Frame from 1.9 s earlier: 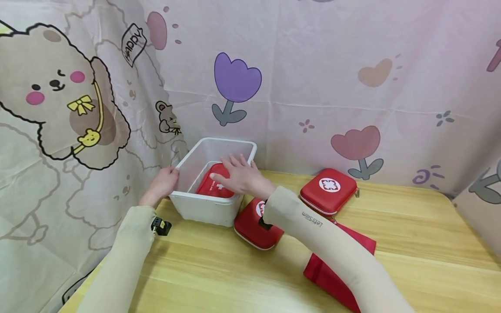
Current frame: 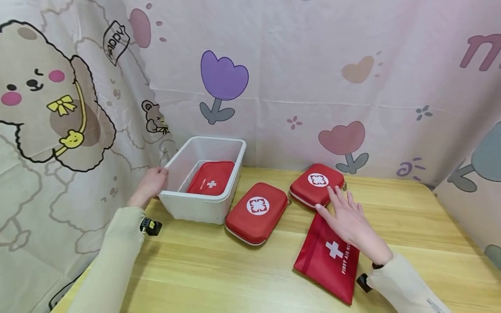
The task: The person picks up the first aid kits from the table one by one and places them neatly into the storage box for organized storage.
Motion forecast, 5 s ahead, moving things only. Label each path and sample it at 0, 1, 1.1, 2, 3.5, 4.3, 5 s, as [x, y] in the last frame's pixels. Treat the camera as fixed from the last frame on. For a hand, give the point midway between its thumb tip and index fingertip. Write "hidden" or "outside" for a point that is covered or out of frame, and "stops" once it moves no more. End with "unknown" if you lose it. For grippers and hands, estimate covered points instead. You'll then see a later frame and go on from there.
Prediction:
flat red first aid kit pouch: [329, 256] [329, 256] [329, 256] [329, 254] [346, 251] stops
right hand: [319, 198] [343, 232] [343, 231] [341, 237] [348, 220] [342, 242] [346, 239]

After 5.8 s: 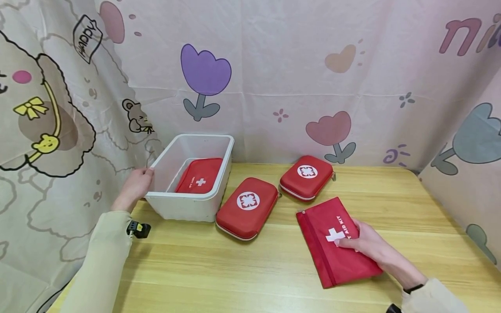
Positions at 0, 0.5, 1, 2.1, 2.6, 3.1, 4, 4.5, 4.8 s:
flat red first aid kit pouch: [337, 241] [338, 242] [340, 241] [347, 227] [345, 220] [344, 212] [342, 205] [340, 203] [336, 200]
right hand: [335, 234] [340, 228] [352, 228] [362, 218] [361, 211] [359, 202] [358, 195] [355, 193] [351, 190]

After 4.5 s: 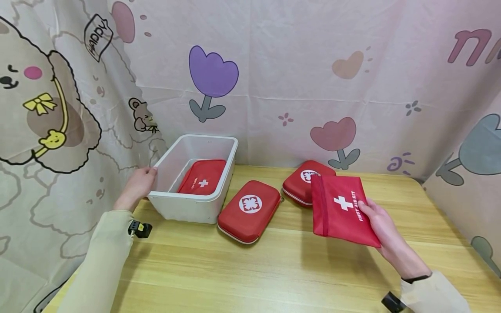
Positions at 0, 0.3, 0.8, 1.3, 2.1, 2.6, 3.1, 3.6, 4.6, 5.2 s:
flat red first aid kit pouch: [343, 209] [340, 206] [336, 202] [331, 197] [327, 194] [326, 193] [326, 191] [321, 189] [310, 181] [303, 179]
right hand: [359, 200] [355, 196] [351, 193] [348, 189] [343, 186] [343, 185] [342, 183] [335, 181] [325, 173] [319, 171]

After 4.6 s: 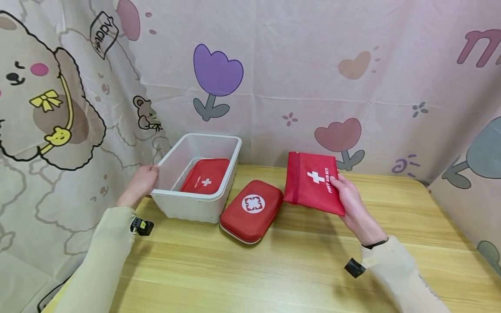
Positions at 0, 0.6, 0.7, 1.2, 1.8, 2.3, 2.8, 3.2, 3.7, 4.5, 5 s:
flat red first aid kit pouch: [314, 182] [307, 180] [307, 179] [301, 175] [294, 169] [286, 166] [277, 162] [274, 162] [271, 160] [267, 159] [265, 158]

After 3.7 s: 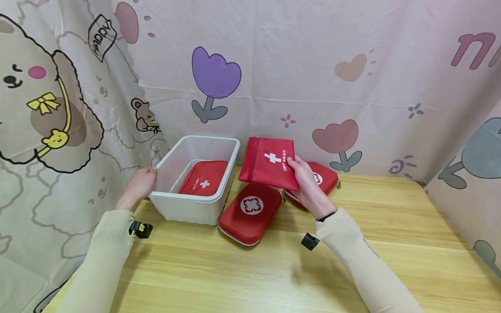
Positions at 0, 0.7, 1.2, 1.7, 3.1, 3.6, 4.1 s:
flat red first aid kit pouch: [269, 162] [265, 160] [263, 159] [259, 158] [247, 155] [243, 154] [237, 155]
right hand: [283, 154] [280, 152] [277, 151] [273, 151] [261, 147] [257, 146] [251, 146]

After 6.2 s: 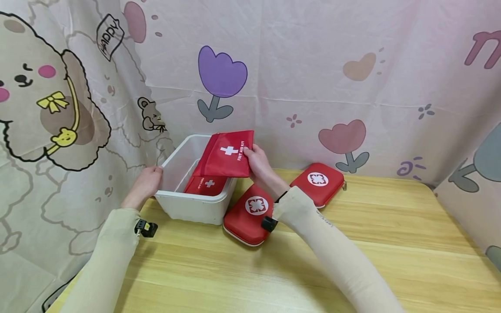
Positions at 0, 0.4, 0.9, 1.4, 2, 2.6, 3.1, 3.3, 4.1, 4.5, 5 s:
flat red first aid kit pouch: [225, 154] [224, 154] [219, 156] [215, 157] [210, 159] [206, 161] [205, 161] [204, 159] [197, 164] [198, 166] [199, 169]
right hand: [238, 145] [236, 145] [232, 146] [227, 145] [219, 146] [214, 148] [211, 148] [210, 147] [198, 152] [197, 156] [197, 160]

